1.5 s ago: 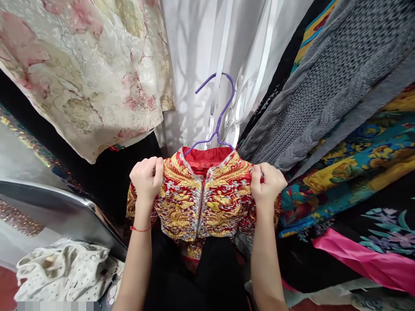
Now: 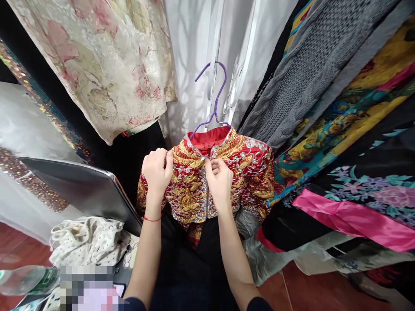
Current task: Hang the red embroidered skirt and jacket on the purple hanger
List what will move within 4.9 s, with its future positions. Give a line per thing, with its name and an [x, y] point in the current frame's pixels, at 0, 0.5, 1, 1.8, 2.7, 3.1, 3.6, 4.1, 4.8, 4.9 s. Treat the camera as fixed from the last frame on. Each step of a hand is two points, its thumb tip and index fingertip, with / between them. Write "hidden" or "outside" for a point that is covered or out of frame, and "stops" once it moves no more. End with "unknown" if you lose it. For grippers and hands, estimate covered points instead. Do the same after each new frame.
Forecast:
red and gold embroidered jacket: [205, 177] [205, 177] [207, 173] [210, 171] [210, 172] [213, 175] [226, 186] [265, 213] [226, 236] [225, 247]
left hand: [170, 152]/[168, 162] [170, 153]/[169, 162] [180, 176]/[173, 167] [194, 205]/[192, 210] [172, 193]/[181, 197] [186, 162]/[167, 152] [173, 152]/[154, 138] [218, 184]/[217, 179] [221, 243]/[214, 218] [208, 244]/[208, 233]
right hand: [207, 158]/[208, 168] [208, 159]/[208, 168] [205, 189]/[207, 197] [196, 218]/[198, 217] [225, 171]/[227, 166] [227, 150]/[235, 144] [246, 161]/[245, 160] [322, 191]/[307, 197] [237, 254]/[210, 239] [267, 247]/[244, 241]

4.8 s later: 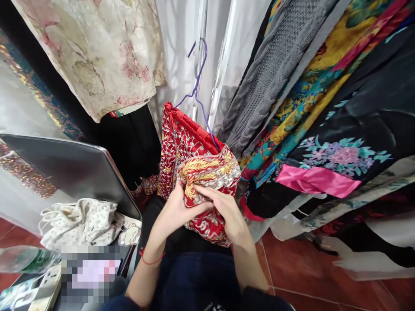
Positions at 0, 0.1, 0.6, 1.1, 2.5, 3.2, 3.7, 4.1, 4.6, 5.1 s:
red and gold embroidered jacket: [209, 192] [210, 204] [207, 215] [223, 271] [33, 170] [55, 165] [54, 167] [51, 161] stops
red embroidered skirt: [182, 147] [182, 147] [182, 147] [182, 147] [182, 147] [182, 147] [182, 147] [182, 147] [189, 145] [191, 153]
left hand: [206, 200]/[200, 183] [195, 203]/[195, 196] [179, 202]/[179, 197] [182, 194]/[171, 190] [47, 150]/[41, 147] [18, 171]/[31, 157] [71, 118]/[80, 140] [71, 124]/[78, 140] [151, 114]/[148, 111] [160, 122]/[154, 135]
right hand: [216, 198]/[195, 191] [239, 191]/[222, 189] [241, 183]/[238, 180] [273, 249]/[263, 253] [52, 192]/[40, 177] [67, 161]/[82, 147] [62, 164]/[76, 140] [56, 162]/[75, 141] [159, 138]/[168, 140] [210, 161]/[205, 171]

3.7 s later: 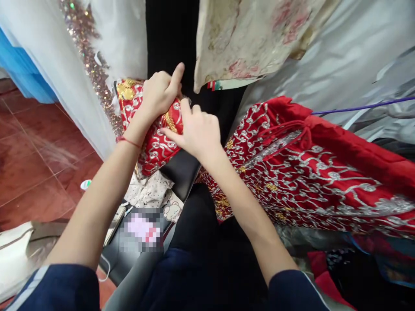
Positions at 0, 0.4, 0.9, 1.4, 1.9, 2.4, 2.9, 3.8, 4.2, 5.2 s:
red embroidered skirt: [298, 173] [298, 173] [306, 182] [288, 181] [291, 184] [312, 190] [307, 189] [294, 187] [291, 188] [302, 186]
left hand: [181, 67]/[178, 102] [180, 77]/[176, 102] [310, 94]/[301, 87] [309, 113]/[282, 130] [319, 136]/[290, 142] [315, 148]/[291, 147] [306, 150]/[289, 146] [274, 159]/[295, 146] [278, 155]/[294, 146] [324, 139]/[288, 150]
right hand: [158, 129]/[175, 101] [158, 127]/[178, 103] [283, 136]/[288, 142] [362, 213]/[332, 217] [377, 221]/[367, 216] [326, 170]/[317, 172] [310, 194]/[291, 207] [396, 201]/[350, 207] [363, 194]/[349, 197] [285, 180]/[273, 192]

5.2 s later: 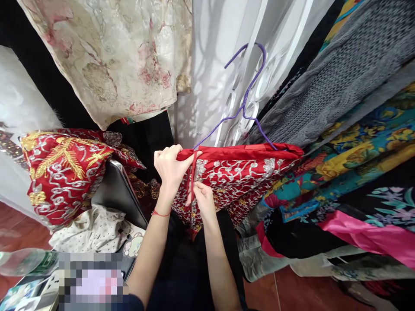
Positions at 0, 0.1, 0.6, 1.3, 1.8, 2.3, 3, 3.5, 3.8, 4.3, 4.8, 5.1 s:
red embroidered skirt: [224, 180] [225, 178] [222, 179] [224, 182] [222, 182] [223, 196] [211, 206] [181, 211] [142, 189] [106, 155] [66, 191] [71, 186]
left hand: [197, 149]/[181, 161] [197, 148]/[181, 161] [186, 151]/[176, 148] [187, 141]/[173, 134] [157, 136]/[157, 139] [197, 164]/[191, 163] [183, 182]/[182, 180] [160, 164]/[175, 156] [102, 142]/[102, 135] outside outside [68, 210]/[30, 191]
right hand: [191, 182]/[190, 194] [190, 189]/[189, 199] [215, 191]/[216, 198] [278, 170]/[276, 170] [283, 175]/[283, 177] [276, 184]/[277, 186] [247, 206]/[256, 203] [177, 248]/[170, 225] [160, 211]/[176, 182] [158, 126]/[149, 111] [70, 177]/[26, 161] [80, 183]/[35, 165]

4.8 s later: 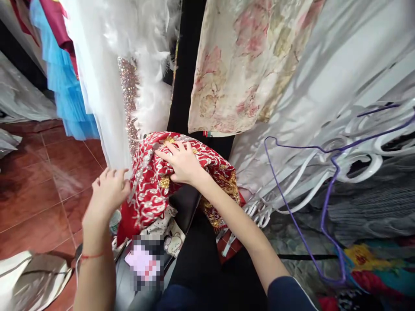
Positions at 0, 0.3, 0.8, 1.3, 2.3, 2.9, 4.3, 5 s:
red embroidered skirt: [170, 177] [171, 174] [169, 169] [165, 175] [245, 212] [270, 229] [281, 234] [288, 224]
left hand: [128, 177]/[130, 170] [165, 190]/[149, 169] [167, 193]/[150, 172] [119, 206]/[114, 180] [259, 180]/[256, 181] [291, 178]/[282, 185] [272, 200]/[265, 200] unknown
right hand: [174, 167]/[158, 149] [175, 174]/[159, 153] [176, 174]/[160, 154] [165, 178]/[158, 180] [254, 237]/[246, 231] [327, 274]/[331, 271] [344, 202]/[339, 211] [370, 214]/[368, 221]

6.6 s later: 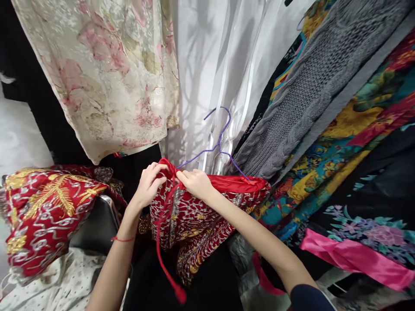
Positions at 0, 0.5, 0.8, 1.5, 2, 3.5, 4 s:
red embroidered skirt: [198, 216] [201, 214] [201, 208] [208, 205] [210, 205] [208, 207] [206, 209]
left hand: [165, 175]/[169, 173] [170, 175]/[168, 168] [172, 174]/[160, 158] [181, 202]/[171, 199] [184, 194]/[180, 194] [177, 202]/[176, 203] [177, 198]/[176, 198]
right hand: [174, 178]/[179, 178] [170, 169]/[178, 169] [172, 161]/[177, 157] [176, 158]/[179, 162] [177, 158]/[179, 162] [175, 164]/[179, 165] [176, 163]/[179, 164]

